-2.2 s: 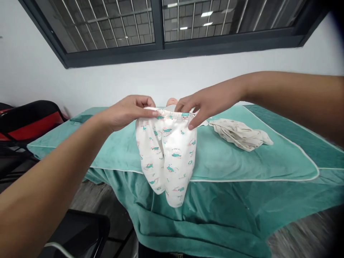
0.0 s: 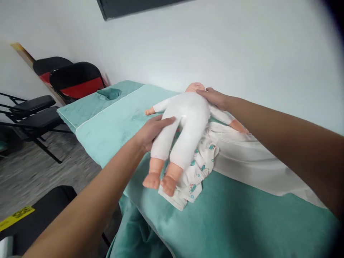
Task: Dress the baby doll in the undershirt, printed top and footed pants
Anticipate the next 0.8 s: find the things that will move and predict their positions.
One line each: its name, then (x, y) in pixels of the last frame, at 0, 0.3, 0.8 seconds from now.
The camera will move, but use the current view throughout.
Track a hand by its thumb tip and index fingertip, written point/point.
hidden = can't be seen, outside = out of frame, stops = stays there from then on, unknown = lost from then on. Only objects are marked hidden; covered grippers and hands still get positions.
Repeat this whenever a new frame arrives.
baby doll with white cloth body: (187, 117) (173, 110) (174, 109)
white baby top with teal print: (253, 159) (253, 159) (280, 174)
left hand: (178, 118)/(179, 118) (162, 117)/(158, 112) (184, 158)/(196, 155)
right hand: (194, 90)/(201, 90) (193, 95)/(195, 96) (243, 139)/(245, 134)

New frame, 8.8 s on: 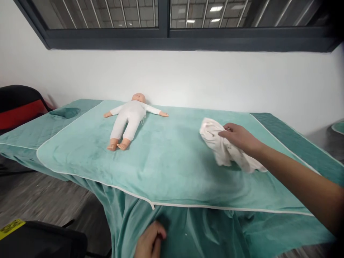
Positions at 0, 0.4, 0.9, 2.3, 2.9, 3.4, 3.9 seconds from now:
cream printed long-sleeved baby top: (216, 140) (166, 146) (164, 171) (174, 152) (172, 161) (188, 162) (187, 162)
cream printed footed baby pants: (239, 156) (210, 162) (198, 143) (260, 189) (260, 189) (267, 182) (247, 152)
left hand: (160, 234)/(166, 244) (186, 156)/(180, 140) (169, 132)/(169, 131) (165, 145)/(165, 144) (144, 140)/(142, 137) (172, 143)/(171, 141) (165, 141)/(164, 138)
right hand: (218, 132)/(224, 135) (183, 122)/(187, 123) (192, 99)/(187, 94) (220, 155)/(217, 141) (223, 180)/(214, 155) (244, 157)/(249, 160) (248, 147)/(248, 145)

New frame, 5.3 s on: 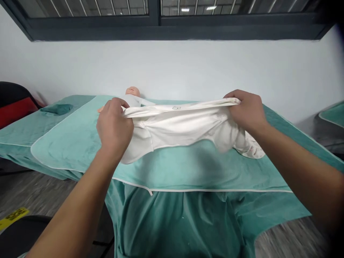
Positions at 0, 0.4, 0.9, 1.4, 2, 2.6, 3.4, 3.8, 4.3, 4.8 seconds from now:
cream printed long-sleeved baby top: (180, 125) (177, 140) (176, 136) (175, 132) (175, 131) (172, 130) (177, 129) stops
left hand: (124, 119)/(129, 109) (159, 132)/(163, 125) (162, 123)/(161, 118) (166, 118)/(162, 117) (166, 119)/(163, 117) (166, 128)/(161, 123) (162, 131)/(163, 126) (159, 130)/(161, 128) stops
right hand: (232, 107)/(222, 102) (193, 130)/(187, 125) (186, 124)/(187, 117) (181, 120)/(184, 116) (180, 119)/(184, 115) (179, 122)/(177, 120) (179, 146)/(179, 137) (216, 131)/(215, 127) (214, 121)/(215, 122) (215, 126)/(212, 120)

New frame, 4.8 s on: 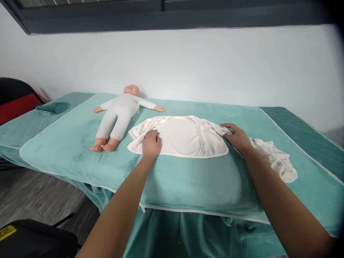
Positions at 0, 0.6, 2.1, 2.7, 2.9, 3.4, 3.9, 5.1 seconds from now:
cream printed long-sleeved baby top: (181, 136) (180, 137) (191, 136) (187, 133) (189, 133) (182, 134) (179, 135) (196, 146)
left hand: (157, 137)/(160, 133) (157, 137)/(160, 133) (155, 139)/(159, 138) (154, 140)/(157, 140) (155, 144)/(156, 144) (151, 148)/(153, 147) (149, 146)/(152, 146) (105, 131)/(104, 126)
right hand: (224, 135)/(221, 127) (238, 124)/(237, 121) (166, 130)/(172, 122) (160, 148)/(163, 137) (161, 146)/(167, 135) (182, 140)/(190, 132) (174, 139)/(178, 130) (137, 98)/(144, 99)

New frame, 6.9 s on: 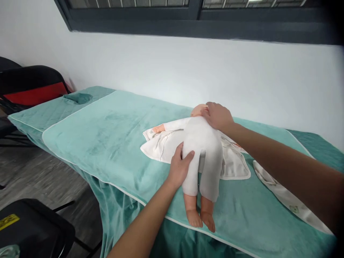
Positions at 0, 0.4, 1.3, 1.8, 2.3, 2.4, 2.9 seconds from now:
baby doll with white cloth body: (202, 140) (201, 146) (207, 144) (207, 142) (204, 141) (201, 140) (195, 146)
cream printed long-sleeved baby top: (172, 145) (172, 145) (174, 149) (175, 146) (177, 144) (175, 144) (217, 162)
left hand: (193, 151)/(187, 141) (187, 151)/(186, 143) (168, 127)/(168, 127) (173, 124)/(170, 127) (181, 118)/(179, 121) (183, 117)/(182, 119) (201, 131)/(203, 135)
right hand: (201, 112)/(204, 110) (168, 131)/(169, 128) (171, 128)/(173, 126) (220, 118)/(218, 122) (219, 125)/(219, 127) (215, 125)/(215, 125) (206, 129)/(206, 127)

